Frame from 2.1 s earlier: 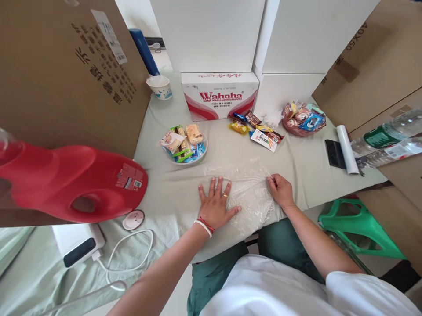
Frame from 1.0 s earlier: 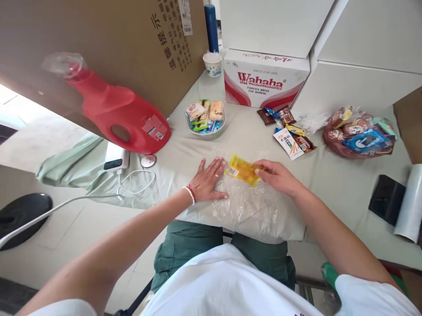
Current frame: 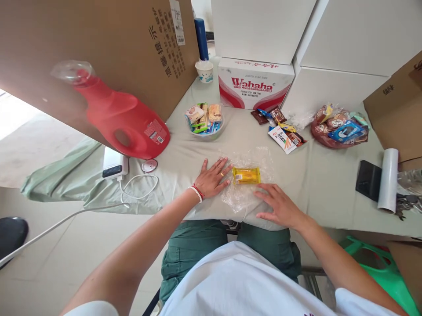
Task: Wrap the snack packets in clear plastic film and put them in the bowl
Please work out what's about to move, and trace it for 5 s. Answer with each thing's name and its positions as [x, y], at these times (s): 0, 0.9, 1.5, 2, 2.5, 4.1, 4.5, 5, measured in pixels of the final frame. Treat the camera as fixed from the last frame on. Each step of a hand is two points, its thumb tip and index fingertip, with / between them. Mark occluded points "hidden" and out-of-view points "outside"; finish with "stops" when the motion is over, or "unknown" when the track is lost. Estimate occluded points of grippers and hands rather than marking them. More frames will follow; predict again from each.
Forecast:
clear plastic film sheet: [248, 186] [235, 165] [232, 166] [222, 170] [247, 176] hidden [338, 107] hidden
yellow snack packet: [247, 176] [247, 176] [247, 176] [236, 173] [245, 177] hidden [339, 107] [351, 107]
left hand: [228, 180]/[233, 166] [223, 174]/[223, 176] [217, 174]/[214, 174] [216, 169]/[216, 171] [241, 186]/[245, 174] [214, 197]/[221, 182] [214, 197]/[221, 181] [214, 197]/[220, 186]
right hand: [257, 209]/[252, 194] [256, 167]/[254, 169] [238, 158]/[234, 156] [237, 184]/[232, 183] [256, 201]/[249, 197] unknown

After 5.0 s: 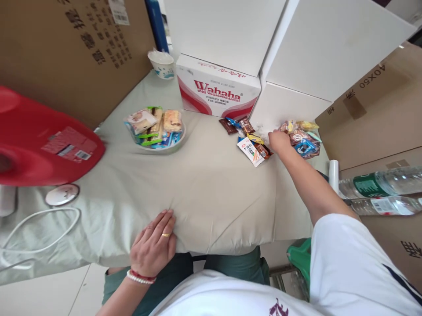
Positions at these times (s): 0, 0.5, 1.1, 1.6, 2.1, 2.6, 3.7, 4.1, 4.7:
clear plastic film sheet: [265, 134] [254, 197] [217, 222] [228, 215] [235, 225] [232, 227] [217, 215] [220, 211] [227, 215]
left hand: [172, 229]/[180, 214] [187, 230]/[188, 206] [214, 227]/[210, 216] [213, 224]/[208, 221] [217, 236]/[207, 232] [195, 213]/[189, 212] [187, 195]/[191, 207] [179, 192]/[177, 204] [201, 188]/[204, 188]
right hand: [271, 138]/[270, 137] [253, 211]/[255, 206] [240, 219]/[239, 214] [253, 207]/[252, 202] [231, 208]/[232, 209] [247, 207]/[248, 208] [239, 197]/[238, 199] [248, 202]/[247, 204] [241, 202]/[241, 189]

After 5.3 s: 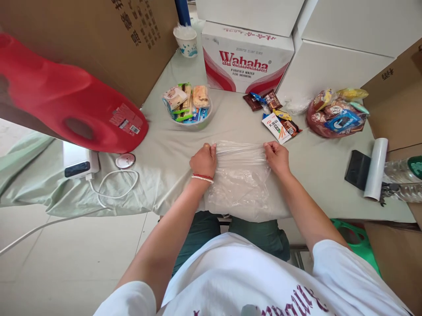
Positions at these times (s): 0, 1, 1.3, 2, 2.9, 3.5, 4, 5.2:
clear plastic film sheet: [241, 176] [233, 178] [233, 182] [235, 175] [247, 177] stops
white breadstick snack packet: [276, 128] [276, 128] [276, 128] [276, 128] [276, 128] [261, 140] [277, 143] [277, 143]
small blue snack packet: hidden hidden hidden hidden [270, 118] [270, 118] [266, 117] [277, 113]
left hand: [212, 146]/[209, 151] [206, 174]/[197, 159] [207, 179]/[202, 180] [197, 170]/[196, 176] [223, 177]/[223, 161] unknown
right hand: [266, 143]/[265, 149] [266, 189]/[266, 174] [259, 184]/[261, 181] [265, 175]/[268, 177] [280, 174]/[280, 179] [267, 149]/[269, 140] [270, 123]/[266, 117] [269, 126]/[276, 123]

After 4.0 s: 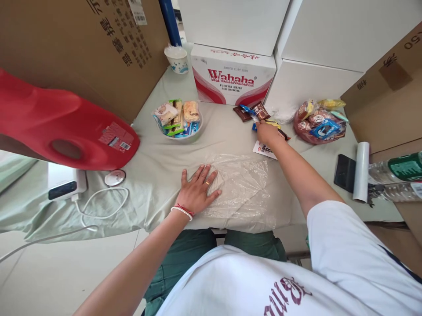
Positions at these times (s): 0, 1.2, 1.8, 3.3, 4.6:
clear plastic film sheet: [243, 189] [243, 189] [243, 189] [232, 173] [245, 185]
small blue snack packet: [255, 127] [265, 124] [228, 183] [235, 180] [236, 179]
right hand: [261, 132]/[257, 126] [259, 136]/[265, 132] [235, 192]/[229, 174] [232, 160]/[234, 147] [255, 190]/[256, 185]

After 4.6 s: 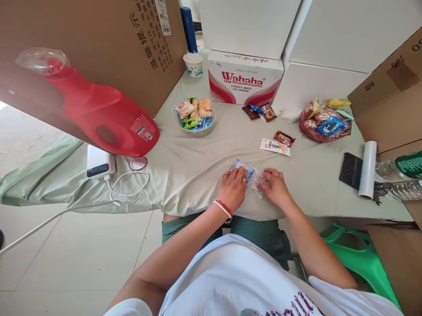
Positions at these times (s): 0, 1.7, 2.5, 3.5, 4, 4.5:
red bowl of snacks: [326, 122] [326, 122] [335, 117] [357, 103] [358, 97] [360, 91]
left hand: [242, 181]/[248, 170] [208, 186]/[212, 179] [208, 187]/[212, 180] unknown
right hand: [260, 180]/[261, 176] [367, 89]/[363, 105] [319, 129]/[319, 128] [350, 122]/[353, 122] unknown

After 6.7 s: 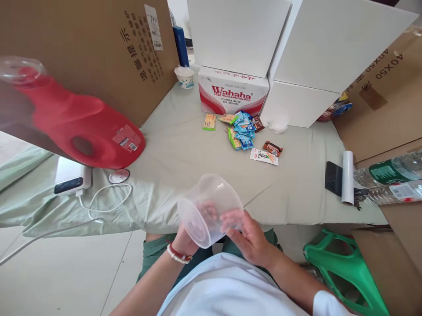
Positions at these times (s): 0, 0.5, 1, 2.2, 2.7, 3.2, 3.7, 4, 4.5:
clear plastic bowl: [210, 211] [307, 137] [304, 132] stops
white patterned paper cup: [185, 78] [185, 78] [185, 78] hidden [190, 110] [208, 156] [218, 172] [224, 180] [225, 175]
crumpled wad of plastic film: [184, 72] [184, 72] [184, 72] hidden [189, 106] [207, 152] [215, 175] [225, 178] hidden
left hand: [200, 206]/[211, 206] [184, 210]/[188, 201] [189, 184]/[192, 184] unknown
right hand: [231, 237]/[225, 219] [306, 145]/[304, 140] [239, 147]/[239, 148] [209, 167]/[202, 162] [209, 164]/[205, 167] [216, 164]/[208, 158] [217, 181]/[214, 177] [231, 190]/[221, 173] unknown

